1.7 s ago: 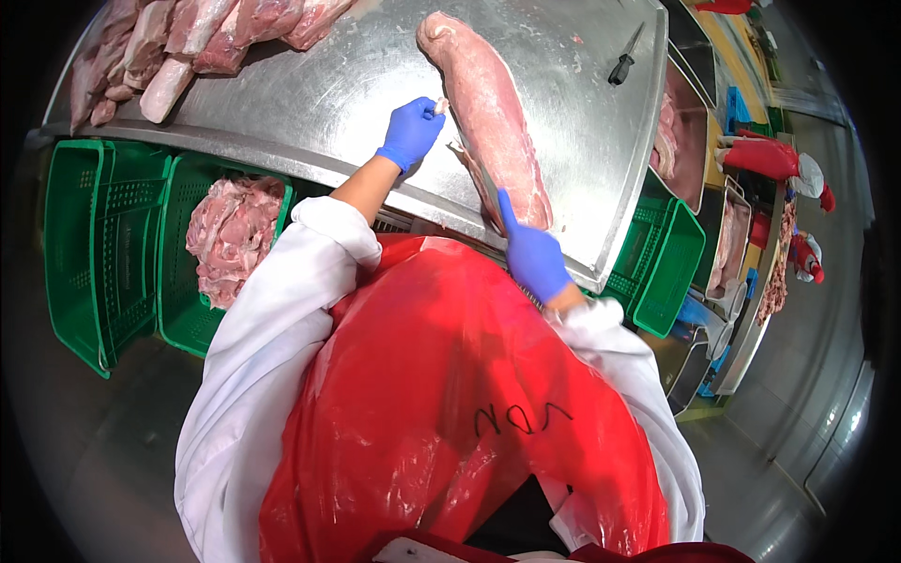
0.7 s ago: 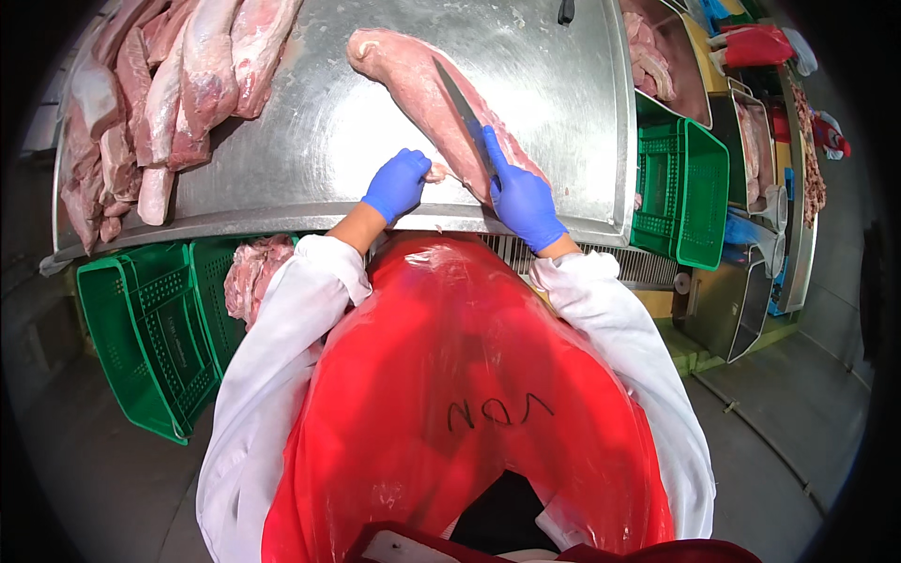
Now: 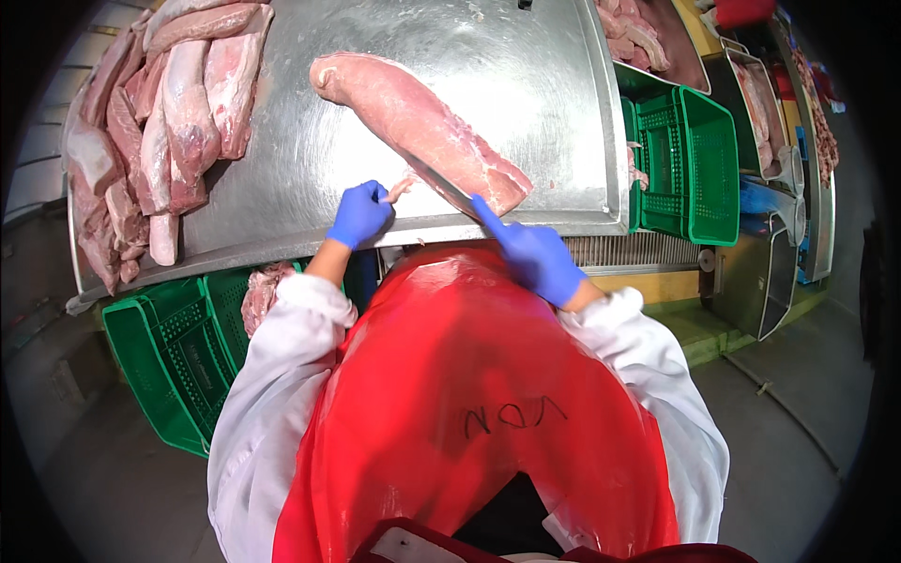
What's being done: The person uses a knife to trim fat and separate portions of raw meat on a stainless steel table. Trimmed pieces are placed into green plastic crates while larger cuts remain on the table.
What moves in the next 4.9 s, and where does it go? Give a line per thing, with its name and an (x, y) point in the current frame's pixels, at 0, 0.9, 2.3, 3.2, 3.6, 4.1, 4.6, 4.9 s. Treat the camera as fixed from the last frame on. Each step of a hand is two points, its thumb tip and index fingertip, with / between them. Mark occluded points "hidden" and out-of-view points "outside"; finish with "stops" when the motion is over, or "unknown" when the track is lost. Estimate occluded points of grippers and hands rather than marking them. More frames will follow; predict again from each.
large black-handled knife: (465, 204) (541, 167) (597, 138) (527, 154) (505, 145) (486, 133) (486, 178) (455, 189)
long pork loin: (420, 127) (420, 127) (421, 145) (410, 128) stops
strip of fatty trimming: hidden hidden hidden (497, 122) (493, 104) (465, 79) (451, 81) (440, 70)
left hand: (385, 198)/(382, 200) (595, 164)/(606, 124) (494, 167)/(497, 147) (489, 119)/(485, 116) (488, 100)/(479, 103) (467, 62)/(462, 66) (455, 42)/(455, 42) (451, 17)/(453, 18)
right hand: (508, 246)/(480, 200) (537, 197)/(542, 161) (589, 155)/(605, 140) (529, 180)/(534, 132) (505, 168)/(505, 120) (491, 152)/(483, 108) (488, 185)/(479, 139) (457, 195)/(450, 148)

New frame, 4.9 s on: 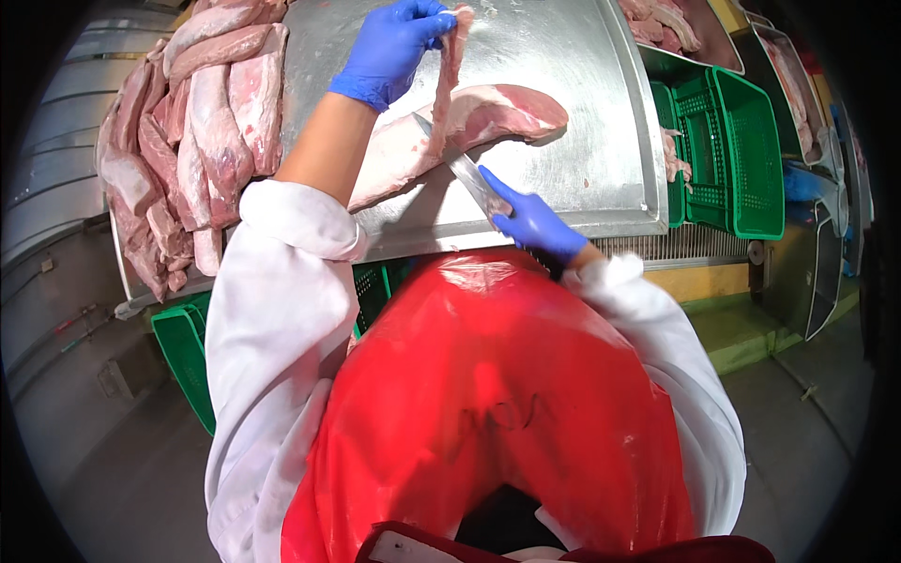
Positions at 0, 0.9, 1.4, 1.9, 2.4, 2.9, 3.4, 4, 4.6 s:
large black-handled knife: (484, 194) (395, 174) (371, 204) (325, 198) (396, 184) (508, 125) (515, 74) (534, 47) (528, 110)
strip of fatty trimming: (449, 77) (317, 152) (250, 177) (197, 203) (312, 47) hidden hidden hidden hidden
left hand: (450, 21)/(452, 22) outside unknown
right hand: (486, 201)/(475, 153) (400, 193)/(395, 146) (376, 221)/(373, 172) (337, 217)/(329, 173) (410, 203)/(398, 158) (505, 146)/(519, 101) (518, 85)/(522, 46) (533, 65)/(533, 22) (529, 124)/(536, 82)

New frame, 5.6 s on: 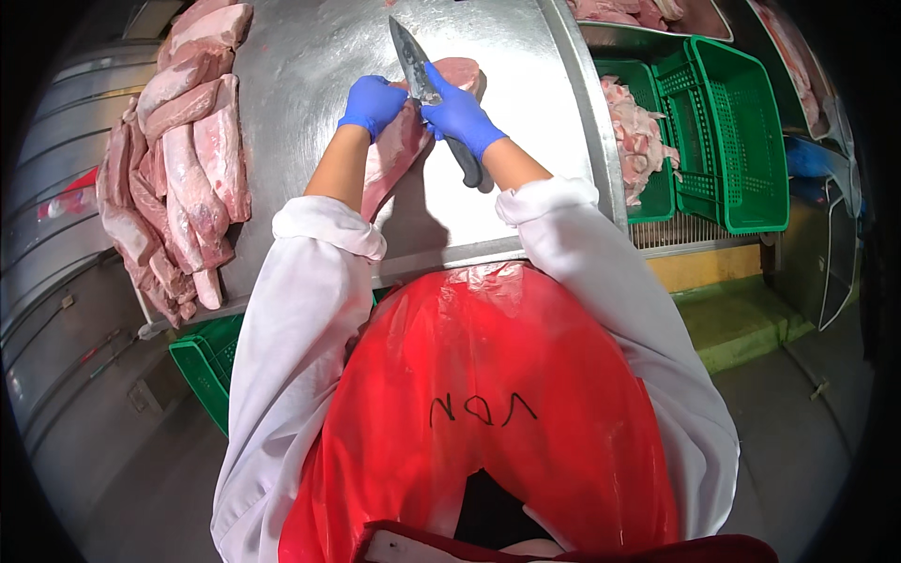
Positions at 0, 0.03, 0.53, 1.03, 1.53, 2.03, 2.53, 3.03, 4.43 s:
large black-handled knife: (427, 93) (427, 95) (438, 152) (421, 142) (428, 159) (405, 177) (380, 176) (397, 225) (340, 250)
strip of fatty trimming: hidden hidden (375, 97) (372, 97) (343, 113) (337, 118) (315, 136) (287, 170) (172, 283)
left hand: (401, 91)/(391, 98) (399, 92)/(389, 99) (377, 88)/(373, 95) (364, 82)/(366, 91) (328, 90)/(333, 90) (311, 87)/(318, 83) (290, 90)/(291, 94) (244, 111)/(245, 115) (88, 279)/(89, 271)
right hand: (427, 111)/(431, 66) (429, 120)/(428, 75) (444, 163)/(421, 116) (431, 155)/(404, 114) (437, 166)/(406, 130) (418, 192)/(396, 145) (393, 198)/(376, 152) (399, 231)/(376, 188) (341, 252)/(316, 220)

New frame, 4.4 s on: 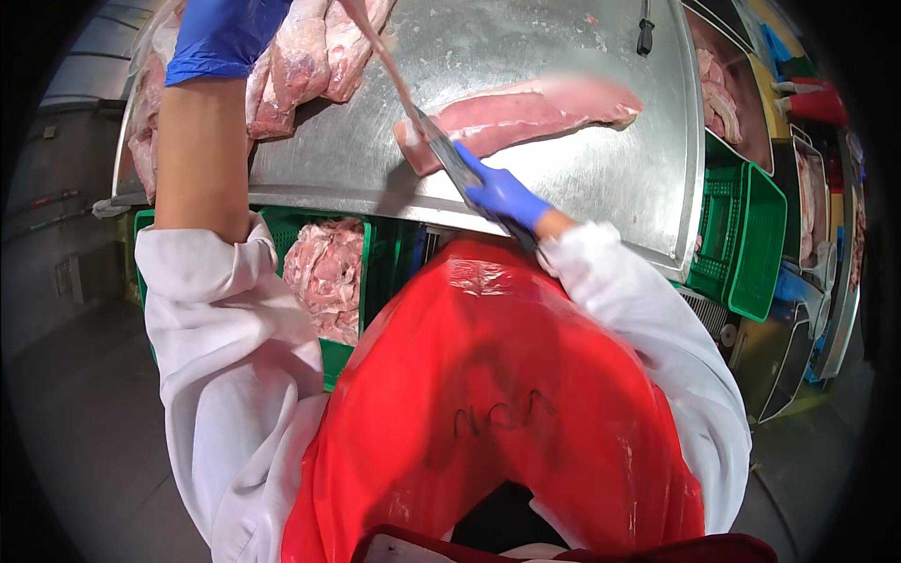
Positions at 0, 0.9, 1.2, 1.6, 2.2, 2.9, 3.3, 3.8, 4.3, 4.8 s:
large black-handled knife: (462, 175) (509, 134) (612, 91) (607, 94) (611, 193) (583, 102) (568, 112) (565, 113) (562, 145) (530, 127)
long pork loin: (518, 115) (518, 115) (518, 115) (527, 143) (525, 143) (523, 125) stops
strip of fatty trimming: (374, 39) (807, 147) hidden hidden hidden hidden hidden hidden hidden hidden
strip of fatty trimming: hidden hidden hidden hidden hidden hidden hidden (550, 77) (531, 68) (524, 57)
right hand: (464, 177)/(456, 134) (541, 126)/(537, 99) (606, 104)/(622, 76) (614, 116)/(619, 83) (614, 208)/(627, 163) (576, 113)/(593, 87) (564, 124)/(578, 96) (563, 125)/(567, 91) (563, 155)/(560, 113) (535, 144)/(530, 104)

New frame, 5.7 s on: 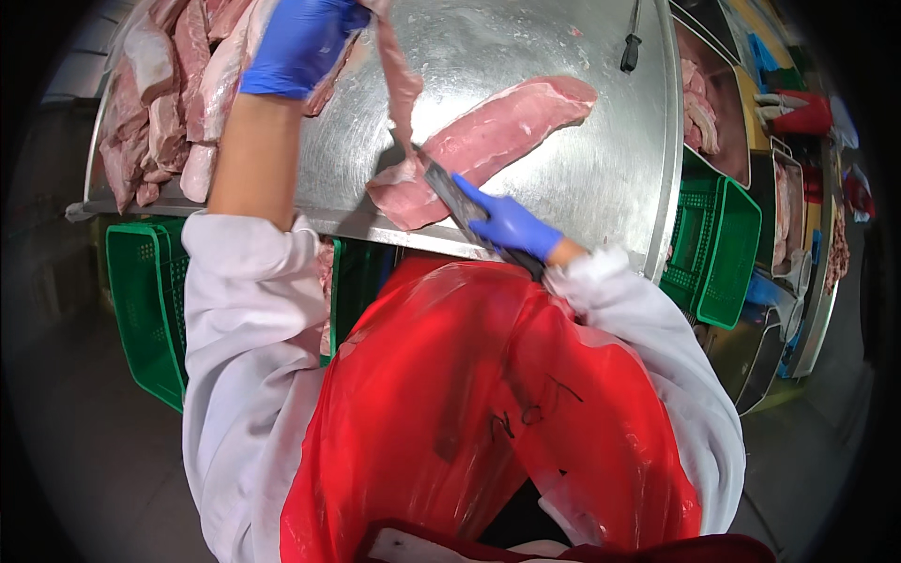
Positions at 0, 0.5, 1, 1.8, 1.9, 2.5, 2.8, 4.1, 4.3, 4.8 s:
large black-handled knife: (470, 215) (423, 214) (485, 178) (597, 114) (580, 93) (580, 100) (575, 137) (484, 148) (494, 207) (535, 136)
strip of fatty trimming: (398, 77) (360, 91) (775, 171) hidden hidden hidden hidden hidden hidden hidden
thin strip of pink meat: hidden hidden hidden hidden hidden (538, 85) (542, 86) (509, 66) (455, 49) (248, 295)
right hand: (465, 207)/(450, 161) (431, 224)/(398, 187) (497, 206)/(482, 148) (584, 128)/(612, 100) (570, 106)/(595, 78) (572, 105)/(598, 77) (580, 145)/(577, 106) (493, 164)/(483, 121) (492, 207)/(471, 162) (529, 155)/(532, 111)

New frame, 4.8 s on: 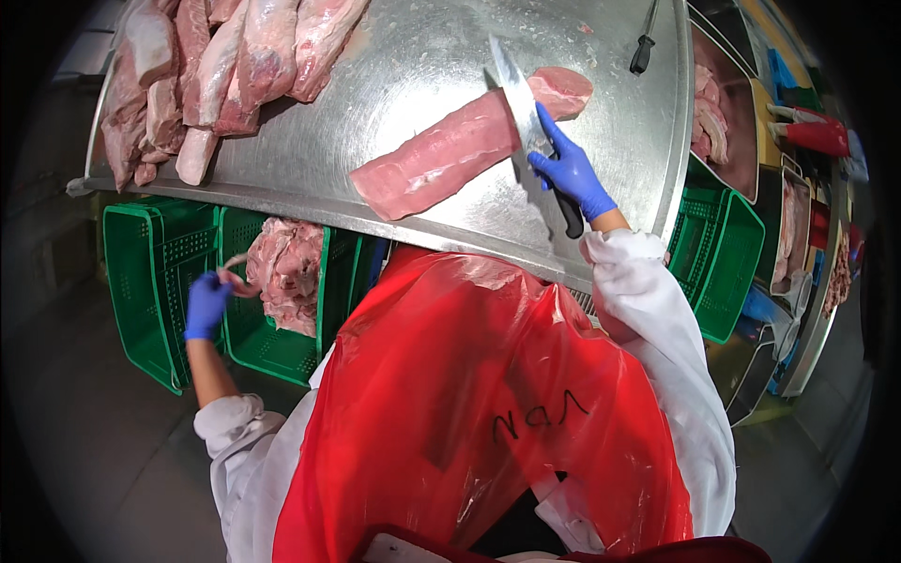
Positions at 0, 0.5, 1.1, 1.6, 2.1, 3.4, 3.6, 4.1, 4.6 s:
large black-handled knife: (535, 135) (497, 178) (516, 231) (622, 260) (635, 226) (617, 262) (619, 284) (617, 256) (588, 141)
long pork loin: (467, 144) (484, 135) (533, 116) (531, 107) hidden hidden hidden hidden hidden
cut half of pork loin: hidden hidden (421, 121) (776, 120) hidden hidden hidden hidden hidden
fat-covered pork loin: (268, 53) (268, 53) (268, 53) (268, 53) (268, 53) outside outside (434, 73) (515, 88)
left hand: (227, 275)/(222, 263) (441, 179)/(422, 127) (417, 115)/(426, 105) (521, 135)/(513, 79) outside outside (344, 8)/outside (474, 106)/(451, 68) (533, 71)/(530, 31)
right hand: (527, 154)/(534, 109) (504, 197)/(501, 147) (531, 257)/(525, 214) (607, 281)/(639, 256) (622, 253)/(649, 223) (604, 283)/(634, 252) (605, 309)/(634, 281) (603, 270)/(632, 248) (580, 149)/(603, 128)

